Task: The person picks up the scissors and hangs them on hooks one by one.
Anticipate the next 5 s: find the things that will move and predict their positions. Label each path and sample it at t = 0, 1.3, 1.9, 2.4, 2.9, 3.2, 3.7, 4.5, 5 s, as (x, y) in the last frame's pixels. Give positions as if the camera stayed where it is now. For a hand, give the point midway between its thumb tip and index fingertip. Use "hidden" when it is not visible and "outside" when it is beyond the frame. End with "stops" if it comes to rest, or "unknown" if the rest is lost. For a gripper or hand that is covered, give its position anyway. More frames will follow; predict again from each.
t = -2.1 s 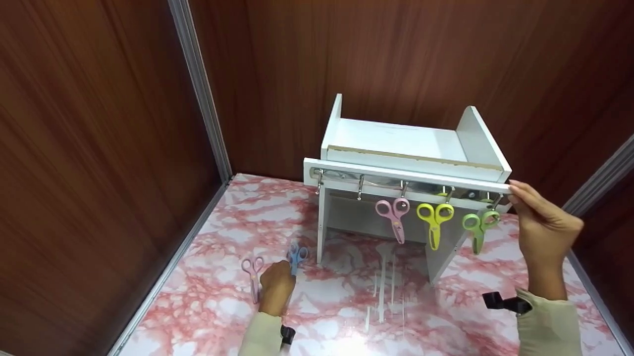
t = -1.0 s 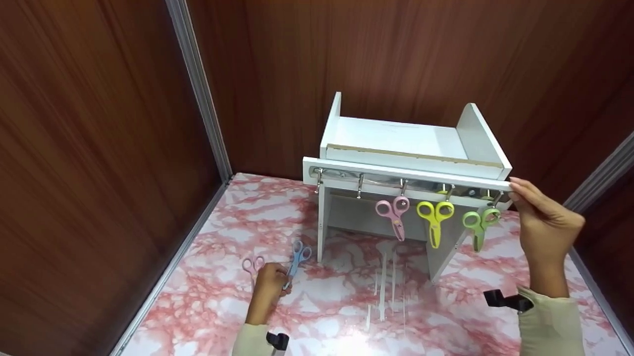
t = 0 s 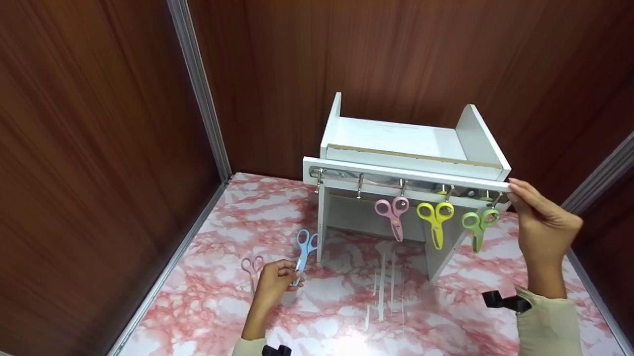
blue scissors: (304, 251) (324, 234) (335, 225) (340, 220) (343, 213) stops
left hand: (305, 267) (325, 253) (338, 244) (344, 238) (347, 232) stops

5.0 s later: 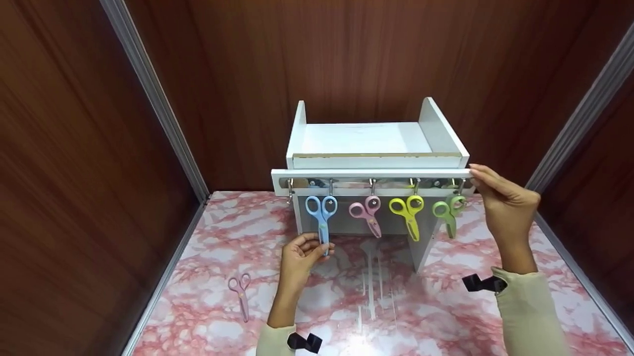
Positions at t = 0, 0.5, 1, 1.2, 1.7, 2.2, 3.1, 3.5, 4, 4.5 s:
left hand: (331, 238) (335, 240) (338, 240) (339, 239) (342, 236) (341, 234) (332, 246) (328, 255) (324, 263) (312, 264)

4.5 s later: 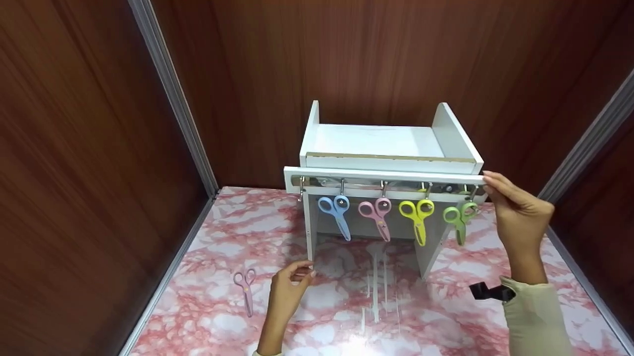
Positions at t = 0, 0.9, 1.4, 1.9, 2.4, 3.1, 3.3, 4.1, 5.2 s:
left hand: (319, 263) (301, 273) (286, 278) (268, 283) (258, 286) (257, 295) stops

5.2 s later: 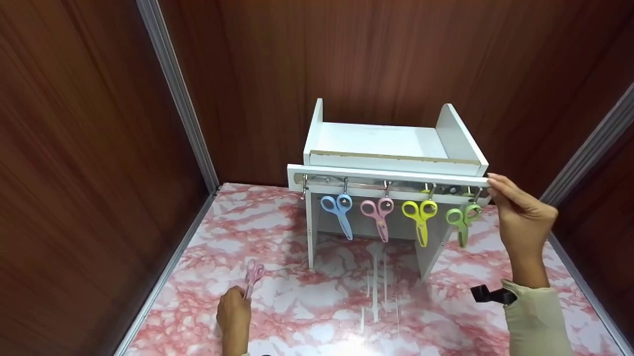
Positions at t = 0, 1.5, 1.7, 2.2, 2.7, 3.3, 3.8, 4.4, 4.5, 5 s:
light pink scissors: (252, 279) (266, 256) (267, 255) (267, 247) (268, 244) (270, 237) (273, 233) (280, 226) (282, 225) (290, 220)
left hand: (253, 294) (272, 272) (274, 271) (276, 264) (277, 262) (281, 256) (286, 251) (294, 246) (295, 245) (303, 241)

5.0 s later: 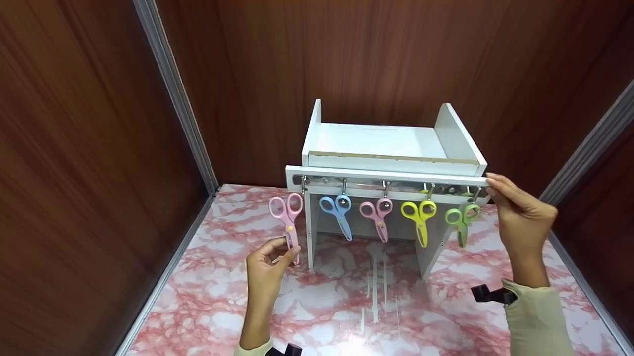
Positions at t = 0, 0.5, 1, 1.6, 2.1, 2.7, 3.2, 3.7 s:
light pink scissors: (289, 222) (294, 221) (295, 220) (297, 215) (299, 214) stops
left hand: (302, 242) (306, 240) (306, 237) (308, 235) (311, 237) (316, 236) (317, 238) (319, 243)

